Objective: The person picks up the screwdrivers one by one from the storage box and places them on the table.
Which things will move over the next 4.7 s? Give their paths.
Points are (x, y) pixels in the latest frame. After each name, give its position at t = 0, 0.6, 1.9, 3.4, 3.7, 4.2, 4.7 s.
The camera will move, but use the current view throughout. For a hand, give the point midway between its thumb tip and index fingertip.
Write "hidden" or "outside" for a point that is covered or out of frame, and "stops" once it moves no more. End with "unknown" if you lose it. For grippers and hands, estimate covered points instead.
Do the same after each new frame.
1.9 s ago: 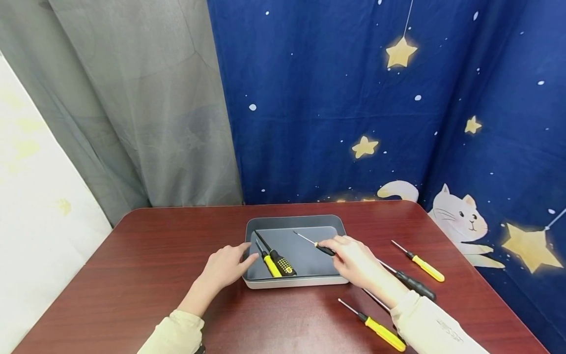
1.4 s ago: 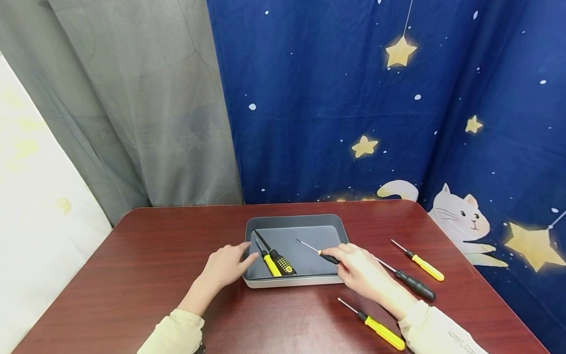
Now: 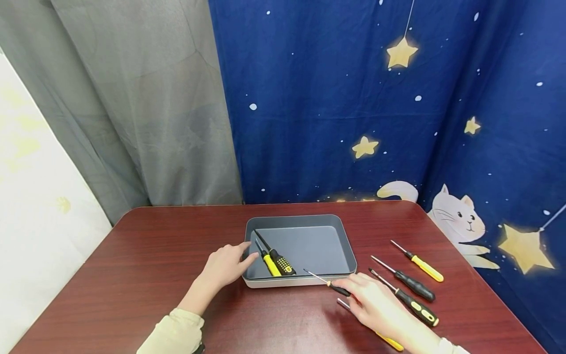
slim black and orange screwdriver: (339, 289) (341, 306) (338, 331) stops
right hand: (336, 292) (336, 308) (333, 336) (318, 277) (313, 266) (305, 253) (297, 247)

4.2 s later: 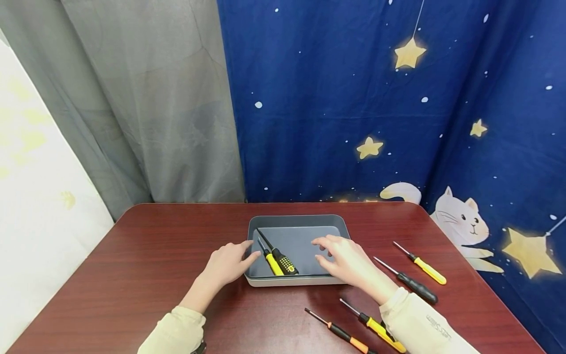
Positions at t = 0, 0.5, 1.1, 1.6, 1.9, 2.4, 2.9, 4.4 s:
right hand: (309, 253) (301, 247) (291, 245) (283, 248) (280, 250) (273, 254) (273, 255) (271, 258)

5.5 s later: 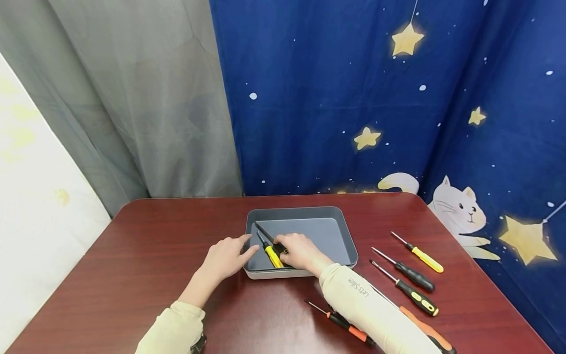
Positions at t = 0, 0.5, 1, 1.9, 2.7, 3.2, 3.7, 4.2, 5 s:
black screwdriver with yellow dots: (276, 247) (281, 240) (291, 238) (304, 242) (313, 255) (317, 269) (316, 289) (314, 314) (312, 334)
right hand: (273, 250) (277, 246) (288, 244) (302, 248) (312, 264) (316, 277) (316, 297) (314, 327) (309, 347)

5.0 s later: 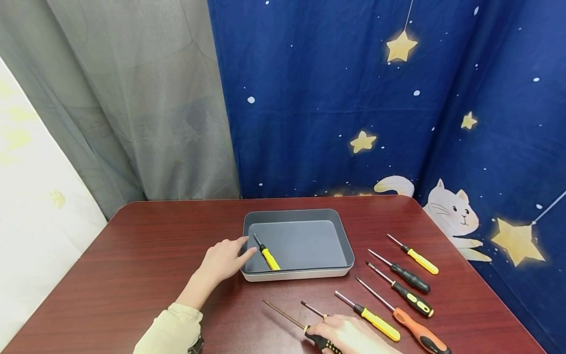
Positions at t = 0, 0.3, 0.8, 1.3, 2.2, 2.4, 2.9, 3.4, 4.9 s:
black screwdriver with yellow dots: (310, 334) (309, 339) (311, 344) stops
right hand: (306, 348) outside outside outside outside outside (304, 294) (293, 263) (265, 248)

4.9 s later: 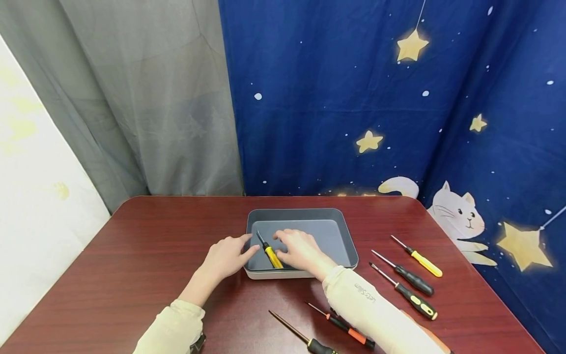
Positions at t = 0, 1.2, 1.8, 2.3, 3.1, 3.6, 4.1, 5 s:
small yellow screwdriver with black collar: (268, 250) (268, 249) (268, 249) (273, 249) (290, 240) (303, 246) (305, 257) (293, 303)
right hand: (270, 247) (261, 251) (262, 250) (267, 249) (284, 243) (296, 248) (299, 260) (288, 309)

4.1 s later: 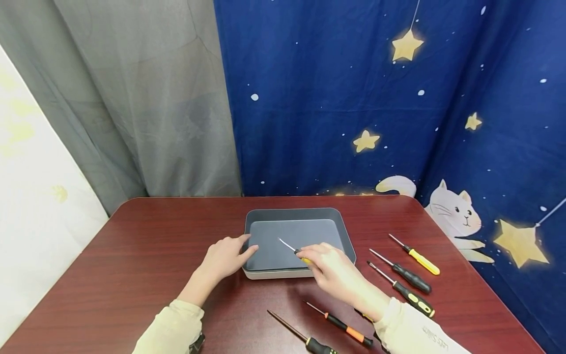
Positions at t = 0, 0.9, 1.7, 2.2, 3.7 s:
small yellow screwdriver with black collar: (302, 257) (290, 302) (270, 345) (267, 347) (268, 351)
right hand: (297, 259) (286, 308) (262, 353) outside outside

